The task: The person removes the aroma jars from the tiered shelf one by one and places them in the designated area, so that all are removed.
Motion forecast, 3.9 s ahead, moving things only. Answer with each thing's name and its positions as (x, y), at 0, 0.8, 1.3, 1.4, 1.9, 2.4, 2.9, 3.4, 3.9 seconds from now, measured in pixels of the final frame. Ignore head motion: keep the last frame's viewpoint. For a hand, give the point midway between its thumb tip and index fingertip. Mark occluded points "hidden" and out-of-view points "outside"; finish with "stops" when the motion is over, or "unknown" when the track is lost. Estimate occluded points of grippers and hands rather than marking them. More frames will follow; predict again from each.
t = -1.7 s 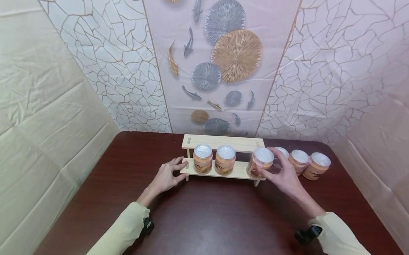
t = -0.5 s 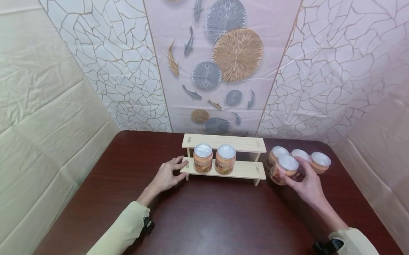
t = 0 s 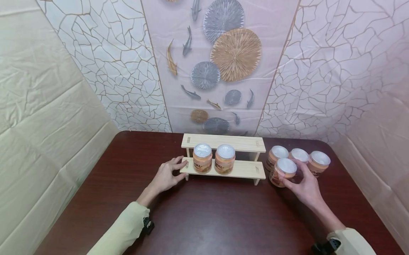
orange aroma jar with white lid: (224, 159) (224, 159) (224, 159) (224, 159) (224, 159) (224, 159) (226, 159) (231, 157) (242, 155)
right hand: (288, 169) (288, 171) (262, 157) (252, 158) (229, 157) (229, 156) (231, 156) (236, 154) (247, 153)

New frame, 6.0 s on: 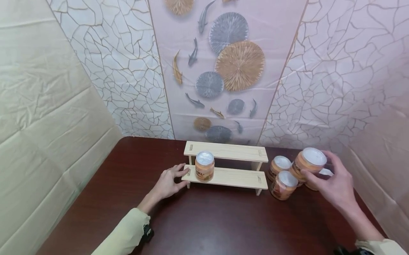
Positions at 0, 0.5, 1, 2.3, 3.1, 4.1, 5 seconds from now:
orange aroma jar with white lid: (308, 164) (317, 170) (318, 172) (310, 182) (306, 188) stops
right hand: (314, 162) (324, 168) (325, 170) (317, 179) (311, 183) (314, 176) (227, 164)

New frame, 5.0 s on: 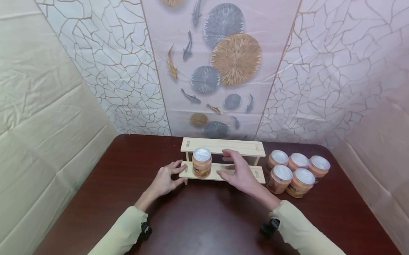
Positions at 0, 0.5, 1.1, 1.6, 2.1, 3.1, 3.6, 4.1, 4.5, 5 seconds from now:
orange aroma jar with white lid: (202, 162) (202, 162) (202, 162) (202, 161) (202, 161) (210, 160) (217, 159) (227, 157) (236, 156) (256, 151)
right hand: (224, 161) (214, 160) (209, 161) (206, 160) (205, 159) (214, 158) (221, 157) (232, 154) (242, 152) (262, 148)

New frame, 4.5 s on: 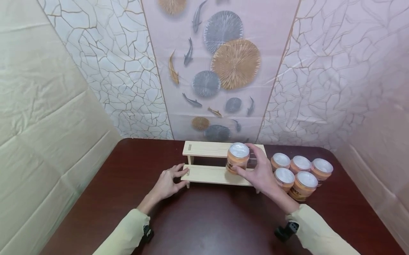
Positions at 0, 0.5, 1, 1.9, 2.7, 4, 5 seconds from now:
orange aroma jar with white lid: (237, 159) (257, 154) (281, 155) (318, 159) (339, 169) (337, 181) (330, 186)
right hand: (243, 155) (262, 151) (287, 151) (323, 158) (344, 165) (345, 179) (335, 184)

